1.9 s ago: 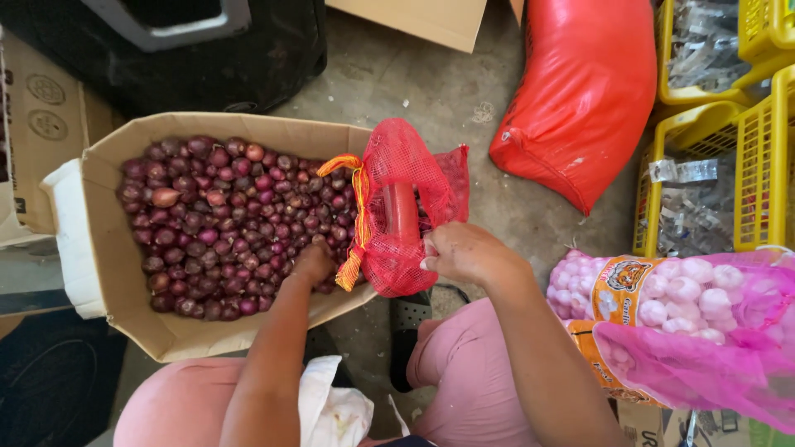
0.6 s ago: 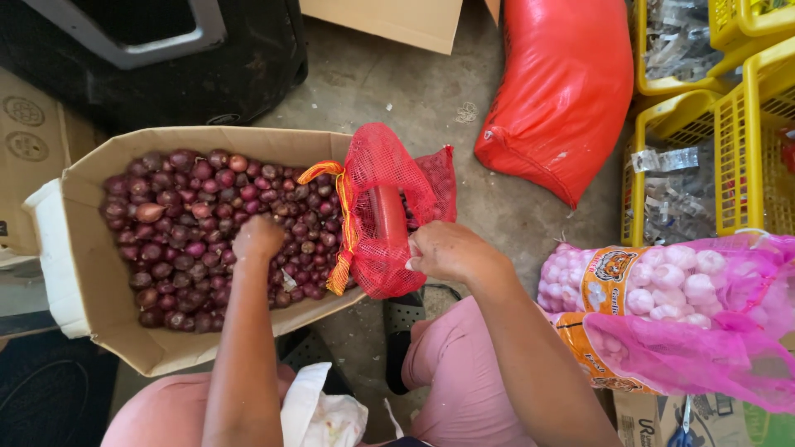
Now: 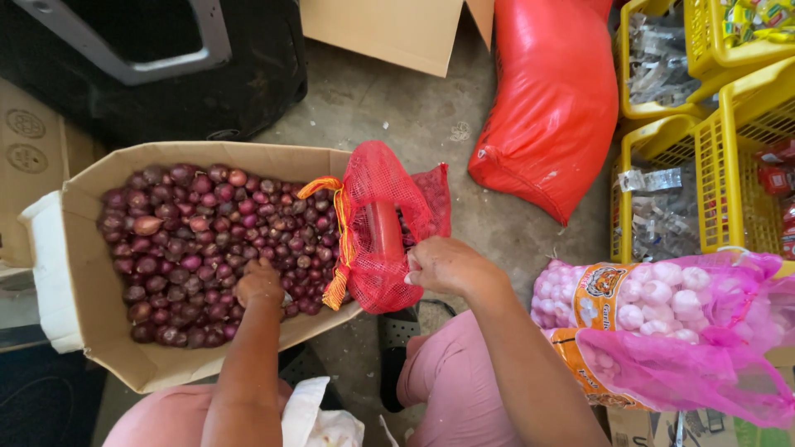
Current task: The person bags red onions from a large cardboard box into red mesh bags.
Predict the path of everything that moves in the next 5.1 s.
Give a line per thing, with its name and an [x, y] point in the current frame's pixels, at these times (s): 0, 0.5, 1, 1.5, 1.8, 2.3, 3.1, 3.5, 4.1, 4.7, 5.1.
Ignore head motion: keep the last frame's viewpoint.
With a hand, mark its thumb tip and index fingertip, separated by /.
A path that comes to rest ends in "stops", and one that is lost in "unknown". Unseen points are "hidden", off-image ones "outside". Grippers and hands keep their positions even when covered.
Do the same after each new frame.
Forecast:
red mesh bag: [385, 227] [389, 232] [389, 234] [393, 229] [392, 230] [392, 235] [391, 231] [393, 231] [399, 232] [402, 233] [396, 233]
red onion: hidden hidden hidden hidden hidden hidden hidden hidden [333, 191] [398, 219] hidden
left hand: [273, 282]/[259, 268] [289, 280]/[278, 273] [323, 192]/[336, 201] [412, 273]/[418, 265] [413, 271]/[412, 266] [342, 201]/[350, 202] [237, 252]/[207, 230] [253, 249]/[241, 245] [322, 196]/[342, 171] [399, 228]/[408, 209] [390, 223]/[389, 208]
right hand: [410, 282]/[421, 275] [411, 285]/[421, 278] [410, 286]/[420, 277] [412, 289]/[420, 281] [413, 288]/[423, 282] [412, 290]/[421, 280] [413, 285]/[423, 278] [413, 284]/[423, 277] [415, 285]/[423, 279] [428, 284]/[427, 281] [437, 281]/[430, 281]

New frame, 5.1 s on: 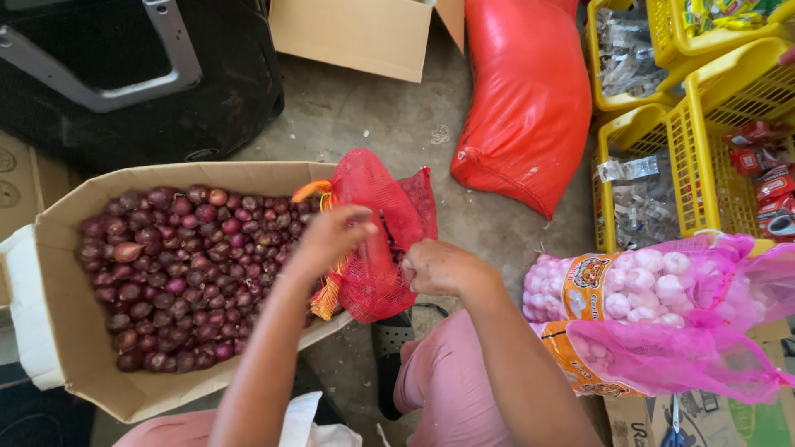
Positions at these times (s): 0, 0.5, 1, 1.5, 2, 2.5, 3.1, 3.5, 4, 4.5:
left hand: [370, 229]/[368, 214] [250, 247]/[250, 247] [286, 282]/[287, 269] [295, 231]/[304, 224] [371, 235]/[374, 239] [286, 251]/[278, 245] [227, 214]/[188, 189] [227, 208]/[212, 190] [228, 213]/[205, 196] [253, 206]/[273, 211]

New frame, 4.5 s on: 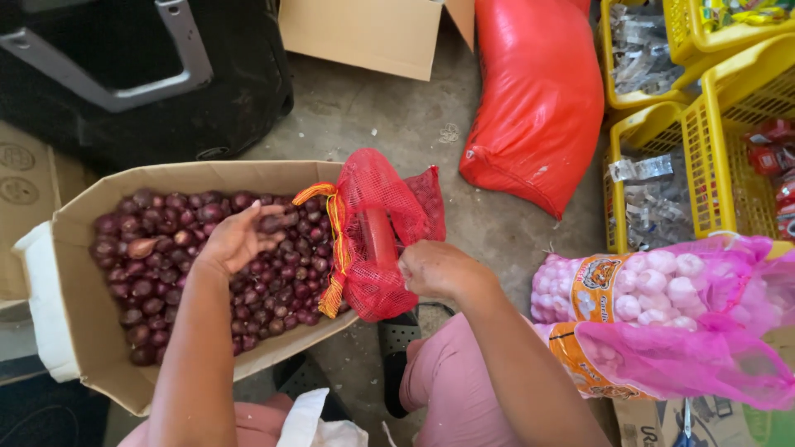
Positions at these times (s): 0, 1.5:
left hand: [260, 206]/[280, 211] [268, 236]/[250, 216]

